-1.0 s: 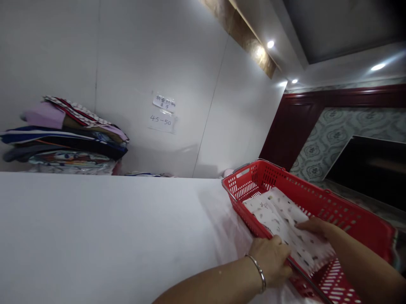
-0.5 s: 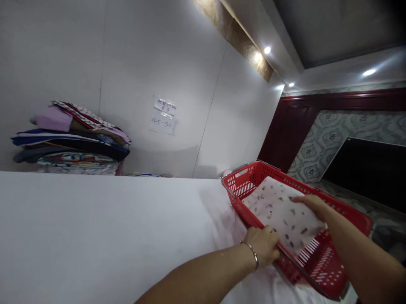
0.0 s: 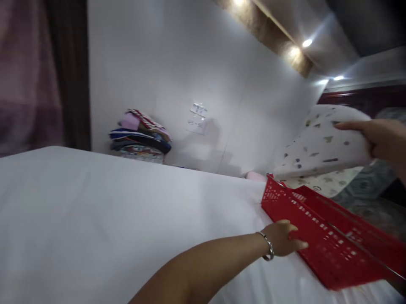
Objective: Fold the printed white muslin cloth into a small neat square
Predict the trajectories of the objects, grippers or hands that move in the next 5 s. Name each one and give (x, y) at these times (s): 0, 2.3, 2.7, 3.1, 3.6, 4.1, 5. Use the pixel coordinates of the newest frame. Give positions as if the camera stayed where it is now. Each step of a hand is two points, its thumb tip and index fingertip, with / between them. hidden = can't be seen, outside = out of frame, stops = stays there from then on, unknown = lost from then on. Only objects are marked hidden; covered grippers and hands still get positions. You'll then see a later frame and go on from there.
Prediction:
white muslin cloth with small plant prints: (324, 148) (106, 198) (173, 251) (176, 247) (177, 252) (177, 252) (193, 259)
right hand: (336, 126)/(344, 128) (133, 193)/(135, 193) (211, 248)/(215, 241) (144, 295)/(154, 256) outside/(138, 275) (210, 222)/(202, 220) (255, 266)/(261, 254)

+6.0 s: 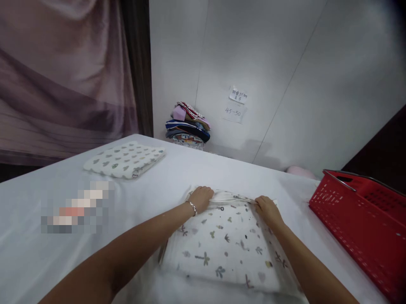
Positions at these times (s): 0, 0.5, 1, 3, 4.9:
white muslin cloth with small plant prints: (226, 240) (232, 238) (235, 239) (248, 180) (229, 198)
left hand: (207, 200)/(211, 199) (211, 223)/(216, 225) (191, 253)/(202, 250) (216, 123)/(214, 121) (183, 221)/(190, 220)
right hand: (258, 203)/(255, 204) (259, 213)/(249, 200) (295, 260)/(287, 253) (299, 140)/(302, 141) (272, 209)/(274, 210)

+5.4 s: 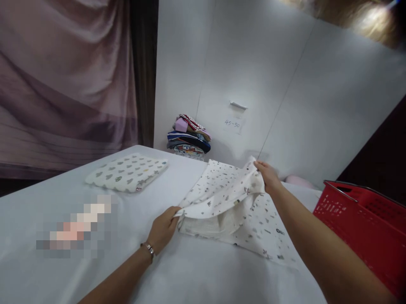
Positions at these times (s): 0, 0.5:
left hand: (178, 214)/(183, 213) (184, 221)/(191, 218)
right hand: (254, 163)/(254, 164) (286, 241)/(282, 245)

